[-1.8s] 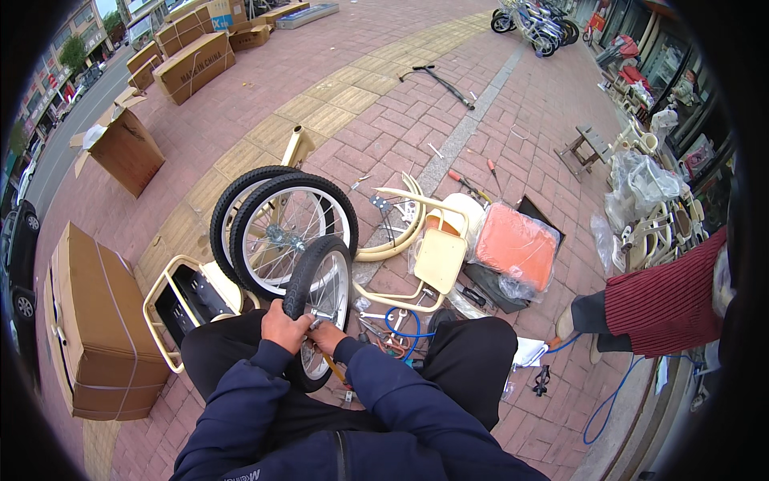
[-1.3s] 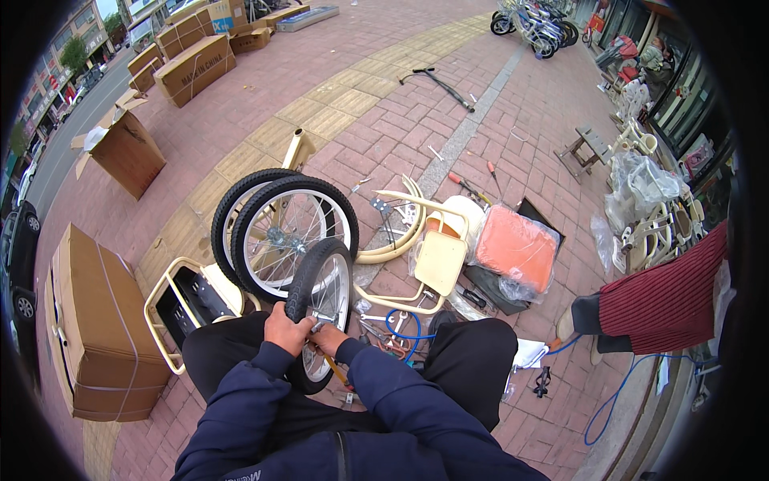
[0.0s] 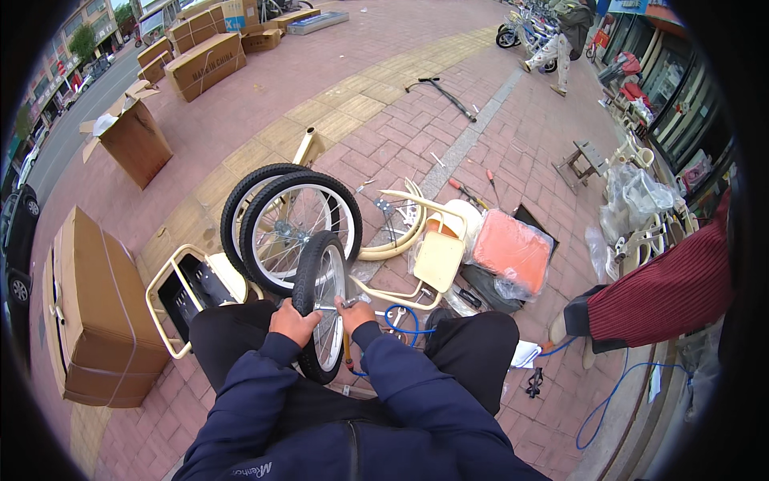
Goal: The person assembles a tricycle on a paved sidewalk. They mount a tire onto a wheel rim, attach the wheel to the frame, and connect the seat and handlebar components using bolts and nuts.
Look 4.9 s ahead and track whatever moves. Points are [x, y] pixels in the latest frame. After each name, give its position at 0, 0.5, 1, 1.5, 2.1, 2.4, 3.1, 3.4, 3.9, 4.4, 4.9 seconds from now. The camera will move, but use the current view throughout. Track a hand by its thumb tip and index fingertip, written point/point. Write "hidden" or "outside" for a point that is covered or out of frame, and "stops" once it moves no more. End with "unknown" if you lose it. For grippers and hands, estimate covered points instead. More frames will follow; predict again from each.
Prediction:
spoked wheel with black tire: [321, 307] [329, 306] [331, 305] [331, 306] [329, 301] [337, 301] [354, 306] [357, 305] [374, 303] [395, 228] [110, 293]
spoked wheel with black tire: [300, 233] [300, 233] [300, 233] [300, 233] [300, 233] [300, 233] [302, 234] [305, 236] [310, 224] [117, 243] [154, 445]
tire inflator with blue hose: [347, 340] [577, 263] [563, 382] [450, 470] hidden hidden hidden hidden hidden hidden hidden
left hand: [319, 313]/[298, 310] [328, 311]/[309, 306] [324, 307]/[309, 304] [320, 305]/[306, 303] [334, 303]/[318, 298] [340, 293]/[329, 287] [260, 217]/[240, 205] [267, 234]/[254, 221] [300, 219]/[289, 209] [82, 282]/[72, 259] [170, 461]/[160, 458]
right hand: [336, 297]/[343, 312] [615, 198]/[605, 233] [556, 384]/[560, 387] [452, 443]/[456, 450] [516, 292]/[516, 292] [360, 339]/[365, 323] [348, 329]/[358, 326] [351, 329]/[357, 324] [397, 278]/[393, 282] [430, 285]/[419, 257] [154, 388]/[138, 295]

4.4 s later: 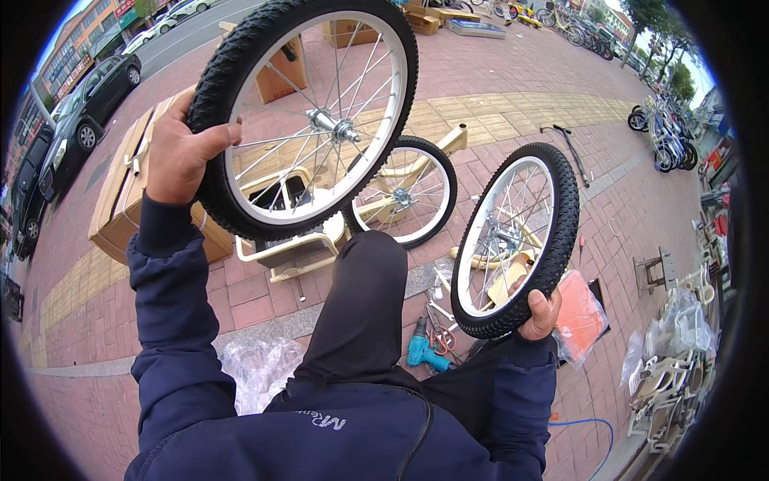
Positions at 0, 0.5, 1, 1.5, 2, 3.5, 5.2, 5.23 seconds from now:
spoked wheel with black tire: [514, 240] [250, 166] [229, 323] [249, 368] hidden [292, 295] stops
spoked wheel with black tire: [310, 118] [169, 323] [255, 408] [255, 408] [255, 408] [255, 408] hidden hidden
spoked wheel with black tire: [400, 195] [400, 195] [400, 195] [400, 195] [396, 187] [186, 325] [276, 325] [276, 325]
cream tricycle frame with basket: [294, 216] [294, 216] [294, 216] [294, 216] [294, 216] [294, 216] [327, 204] [330, 200]
left hand: [231, 133]/[225, 109] [172, 345]/[163, 338] [208, 357]/[237, 347] [204, 389]/[210, 390] [352, 182]/[335, 166] [153, 382]/[160, 381] [284, 186]/[279, 178] [288, 181]/[283, 174]
right hand: [539, 292]/[531, 270] [320, 258]/[321, 171] [242, 357]/[238, 332] [356, 345]/[345, 323] [464, 301]/[462, 296] [464, 321]/[462, 307] [462, 331]/[464, 317] [462, 331]/[464, 317]

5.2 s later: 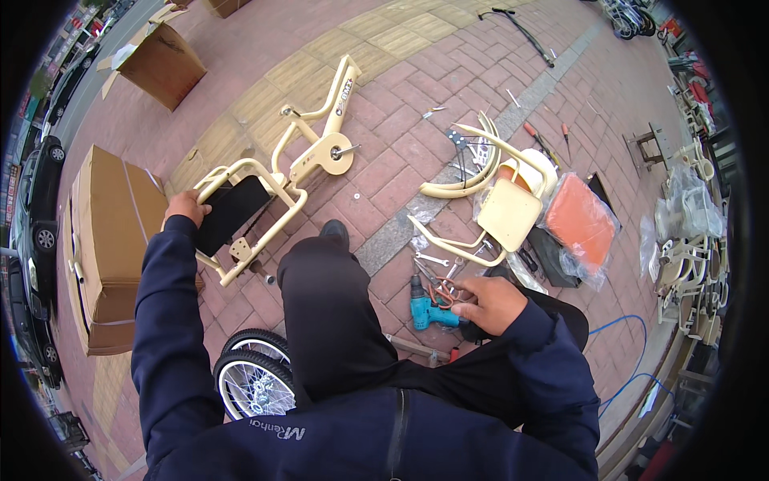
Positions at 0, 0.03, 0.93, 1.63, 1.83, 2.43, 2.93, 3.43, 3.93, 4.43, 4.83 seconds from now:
cream tricycle frame with basket: [262, 198] [263, 193] [336, 157] [358, 203] stops
cream seat frame with rails: [508, 214] [508, 214] [508, 214] [508, 214] [508, 214] [507, 214] [511, 216] [597, 227] [592, 251] [581, 255] [586, 247]
left hand: [206, 208]/[198, 202] [207, 202]/[199, 196] [311, 140]/[295, 133] [389, 255]/[386, 250] [395, 270]/[390, 263] [397, 242]/[389, 222] [395, 250]/[386, 231] [394, 246]/[384, 229] [387, 244]/[378, 225] [391, 245]/[385, 221] [397, 254]/[392, 223]
right hand: [459, 310]/[457, 288] [460, 310]/[458, 288] [472, 314]/[473, 291] [466, 301]/[472, 284] [468, 301]/[475, 285] [516, 227]/[529, 232] [528, 216]/[533, 222] [622, 235]/[619, 237] [590, 274]/[591, 270] [570, 277]/[561, 280] [520, 220]/[525, 228]

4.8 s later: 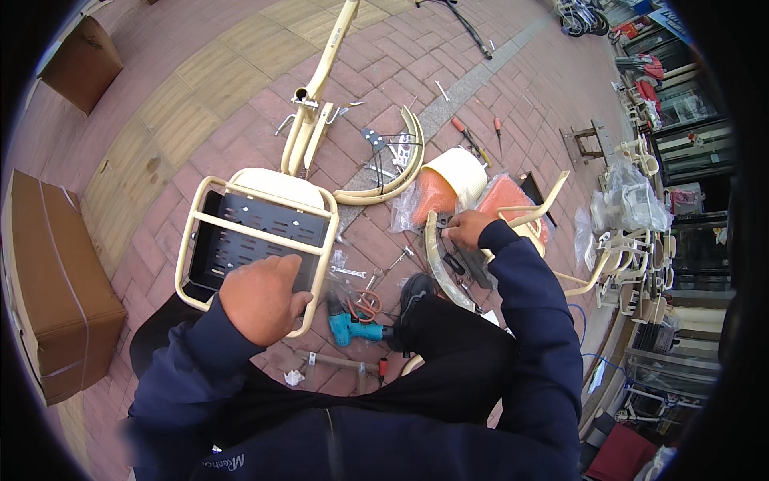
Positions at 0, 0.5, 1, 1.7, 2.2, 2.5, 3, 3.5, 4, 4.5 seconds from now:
cream fender with black stays: [408, 179] [411, 179] [410, 182] [445, 166] [385, 230] [305, 285] [260, 256] [250, 242] [242, 241] [263, 214]
left hand: [302, 299]/[293, 264] [302, 324]/[295, 277] [309, 330]/[301, 290] [308, 319]/[300, 285] [299, 231]/[331, 208] [306, 250]/[333, 238] [364, 277]/[353, 275] [368, 288]/[359, 268] [370, 293]/[356, 232] [367, 301]/[353, 233]
right hand: [445, 230]/[451, 236] [378, 189]/[385, 184] [376, 198]/[380, 193] [415, 176]/[418, 176] [384, 289]/[392, 286] [354, 305]/[361, 287] [374, 260]/[362, 259] [382, 260]/[369, 272] [386, 259]/[371, 274] [377, 277]/[366, 283]

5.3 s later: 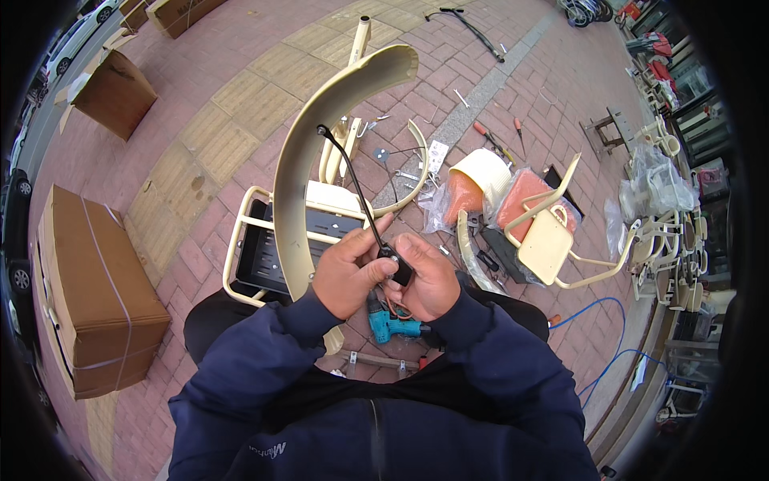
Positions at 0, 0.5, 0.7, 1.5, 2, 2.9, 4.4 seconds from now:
cream fender with black stays: [292, 178] [288, 168] [293, 174] [312, 206] [307, 211] [308, 207] [417, 242]
left hand: [394, 263]/[382, 217] [395, 264]/[384, 216] [398, 268]/[388, 220] [377, 241]/[377, 215] [359, 232]/[361, 206] [364, 236]/[365, 211] [332, 212]/[363, 205]
right hand: [409, 239]/[391, 247] [410, 239]/[396, 245] [406, 240]/[385, 247] [393, 251]/[380, 259] [387, 249]/[371, 249] [387, 250]/[370, 251] [409, 255]/[399, 259]

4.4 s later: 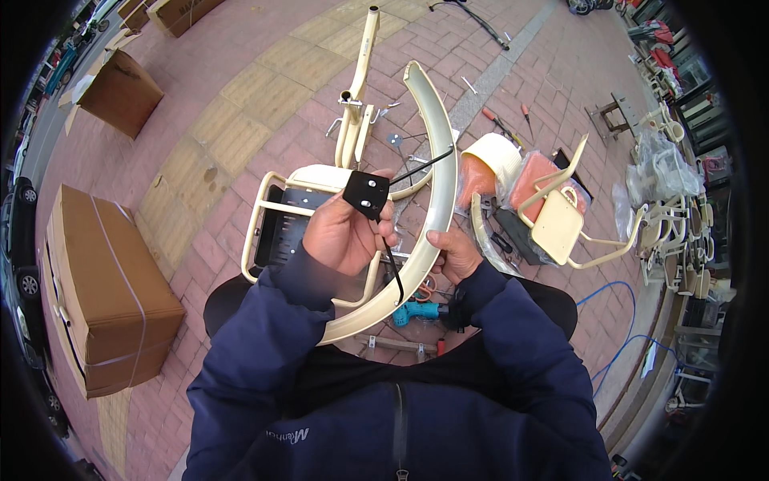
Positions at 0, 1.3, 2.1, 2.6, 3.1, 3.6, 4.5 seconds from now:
cream tricycle frame with basket: [300, 214] [300, 214] [300, 214] [300, 214] [300, 214] [300, 214] [318, 190]
cream fender with black stays: [440, 216] [486, 214] [474, 212] [457, 233] [436, 239] [445, 246] [449, 237]
left hand: [359, 186]/[388, 180] [367, 189]/[384, 195] [385, 194]/[384, 214] [405, 221]/[397, 240] [366, 188]/[380, 197] [364, 212]/[371, 220] [290, 225]/[283, 221]
right hand: [431, 230]/[420, 236] [472, 227]/[470, 234] [466, 222]/[467, 237] [420, 270]/[427, 274] [438, 242]/[444, 252] [438, 254]/[443, 261] [403, 228]/[385, 244]

